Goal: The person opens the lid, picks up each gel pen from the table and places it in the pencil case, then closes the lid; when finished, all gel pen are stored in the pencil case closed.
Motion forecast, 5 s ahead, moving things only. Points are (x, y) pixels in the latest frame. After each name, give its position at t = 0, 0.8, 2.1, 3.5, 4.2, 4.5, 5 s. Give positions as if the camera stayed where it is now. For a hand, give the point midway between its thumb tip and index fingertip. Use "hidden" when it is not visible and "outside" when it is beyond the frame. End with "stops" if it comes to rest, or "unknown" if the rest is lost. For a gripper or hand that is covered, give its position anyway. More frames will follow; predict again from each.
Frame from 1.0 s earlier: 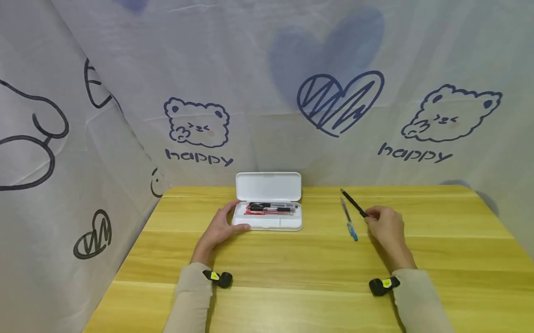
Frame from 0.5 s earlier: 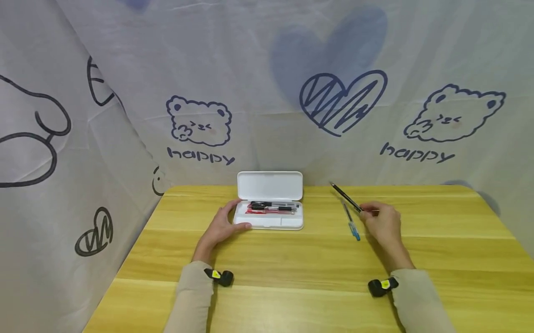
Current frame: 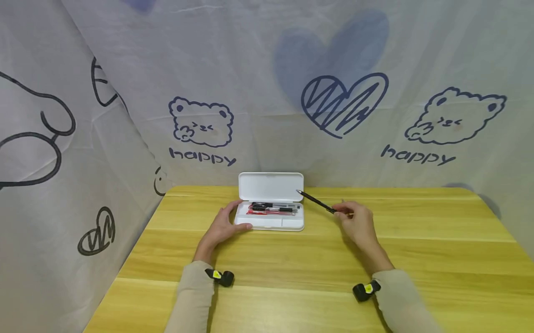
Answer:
black gel pen: (318, 203) (274, 209) stops
clear gel pen with blue cap: (351, 222) (351, 222) hidden (327, 213) (291, 209) (281, 207) (270, 208)
right hand: (329, 207) (287, 207) (323, 209) (328, 214) (293, 206) (285, 205) (274, 204)

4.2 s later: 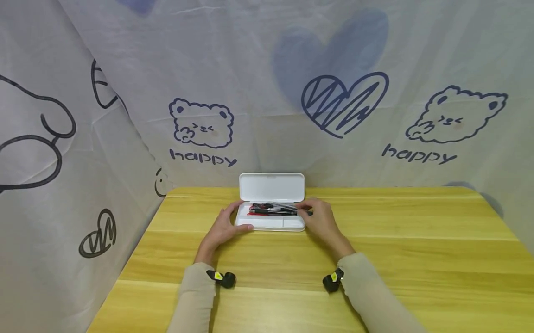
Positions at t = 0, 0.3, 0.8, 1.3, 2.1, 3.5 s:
clear gel pen with blue cap: (292, 209) (282, 207) (271, 208) (274, 208) (274, 208) hidden
white hinged pencil case: (271, 202) (271, 202) (271, 202) (271, 202) (270, 207) (270, 215)
right hand: (294, 206) (286, 205) (275, 205) (296, 196) (301, 199) (293, 207)

